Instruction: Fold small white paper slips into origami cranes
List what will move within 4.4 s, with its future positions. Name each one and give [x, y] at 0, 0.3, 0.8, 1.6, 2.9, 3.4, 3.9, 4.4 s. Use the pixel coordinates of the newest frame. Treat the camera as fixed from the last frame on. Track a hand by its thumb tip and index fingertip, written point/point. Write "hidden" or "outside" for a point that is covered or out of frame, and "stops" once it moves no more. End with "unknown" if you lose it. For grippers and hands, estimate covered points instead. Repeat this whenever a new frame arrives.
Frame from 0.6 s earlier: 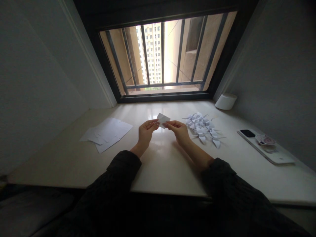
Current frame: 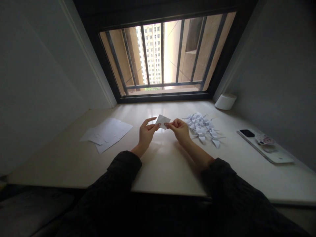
right hand: [166, 124]/[175, 127] [165, 124]/[174, 126] [164, 127]/[168, 123] [165, 125]/[166, 121] [166, 125]/[165, 122] [163, 128]/[163, 122] [164, 126]/[165, 123] [164, 126]/[165, 124]

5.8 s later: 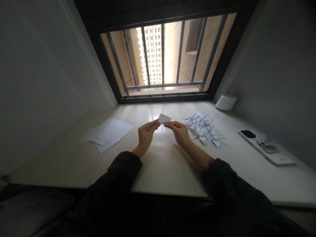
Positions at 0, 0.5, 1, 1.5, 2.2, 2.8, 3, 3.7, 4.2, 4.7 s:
small folded white paper slip: [164, 119] [164, 119] [163, 120] [163, 120] [164, 122] [162, 122] [164, 123] [162, 124] [164, 127] [163, 129]
left hand: [159, 124]/[157, 120] [161, 125]/[158, 119] [161, 126]/[157, 117] [161, 125]/[158, 118] [164, 127]/[161, 123] [163, 128]/[163, 130] [164, 129]/[164, 131] [164, 129]/[163, 131] [166, 133]/[164, 134] [161, 126]/[161, 127]
right hand: [166, 125]/[166, 124] [166, 125]/[167, 124] [166, 126]/[167, 124] [166, 124]/[167, 124] [166, 124]/[175, 127] [165, 128]/[169, 121] [166, 129]/[169, 124] [167, 125]/[166, 120] [166, 125]/[166, 127] [165, 126]/[167, 118]

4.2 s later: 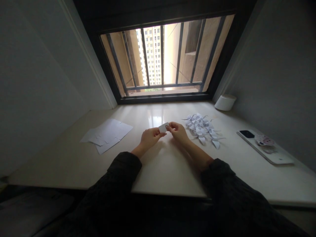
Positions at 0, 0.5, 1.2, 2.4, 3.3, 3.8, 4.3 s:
small folded white paper slip: [163, 128] [162, 129] [160, 124] stops
left hand: [166, 134]/[164, 135] [161, 127]/[161, 128] [158, 126]/[159, 120] [158, 125]/[159, 122] [158, 124]/[158, 123] [161, 126]/[153, 121] [159, 125]/[153, 123]
right hand: [166, 126]/[165, 128] [165, 126]/[167, 118] [162, 129]/[162, 123] [164, 126]/[164, 123] stops

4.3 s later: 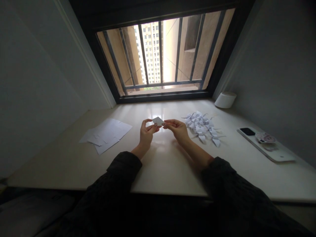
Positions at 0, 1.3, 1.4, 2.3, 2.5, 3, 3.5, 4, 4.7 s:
left hand: [158, 124]/[152, 122] [159, 124]/[159, 127] [159, 124]/[159, 127] [159, 124]/[160, 128] [159, 125]/[160, 127] [156, 122]/[160, 126] [157, 124]/[159, 129] [156, 124]/[159, 129] [155, 123]/[157, 127]
right hand: [164, 124]/[165, 122] [163, 126]/[161, 129] [164, 125]/[161, 129] [166, 123]/[165, 126] [168, 121]/[165, 123] [163, 126]/[162, 122] [166, 122]/[164, 125] [165, 123]/[162, 122] [161, 132]/[160, 126]

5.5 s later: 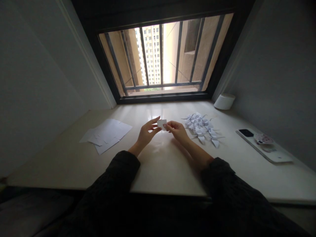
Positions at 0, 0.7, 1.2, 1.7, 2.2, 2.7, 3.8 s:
left hand: [162, 128]/[160, 117] [164, 131]/[162, 121] [163, 130]/[160, 120] [163, 130]/[161, 120] [163, 131]/[161, 120] [161, 129]/[159, 119] [159, 125]/[163, 123]
right hand: [164, 125]/[166, 128] [164, 126]/[164, 128] [165, 124]/[165, 126] [163, 126]/[165, 129] [165, 124]/[167, 128] [167, 122]/[165, 120] [166, 129]/[166, 128]

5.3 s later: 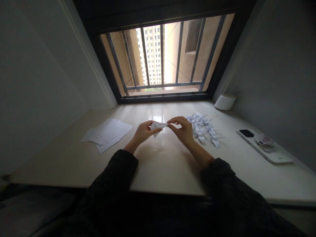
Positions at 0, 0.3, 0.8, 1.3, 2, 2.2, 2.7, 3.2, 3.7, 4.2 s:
left hand: [161, 130]/[160, 125] [159, 129]/[158, 126] [160, 129]/[160, 125] [160, 128]/[159, 123] [159, 127]/[159, 118] [160, 128]/[159, 119] [161, 128]/[162, 120] [161, 131]/[164, 121] [162, 131]/[164, 125] [162, 128]/[158, 116]
right hand: [168, 124]/[167, 122] [162, 131]/[161, 123] [164, 128]/[163, 125] [165, 127]/[163, 126] [163, 127]/[162, 120] [161, 129]/[162, 121] [162, 128]/[163, 122] [164, 127]/[163, 122] stops

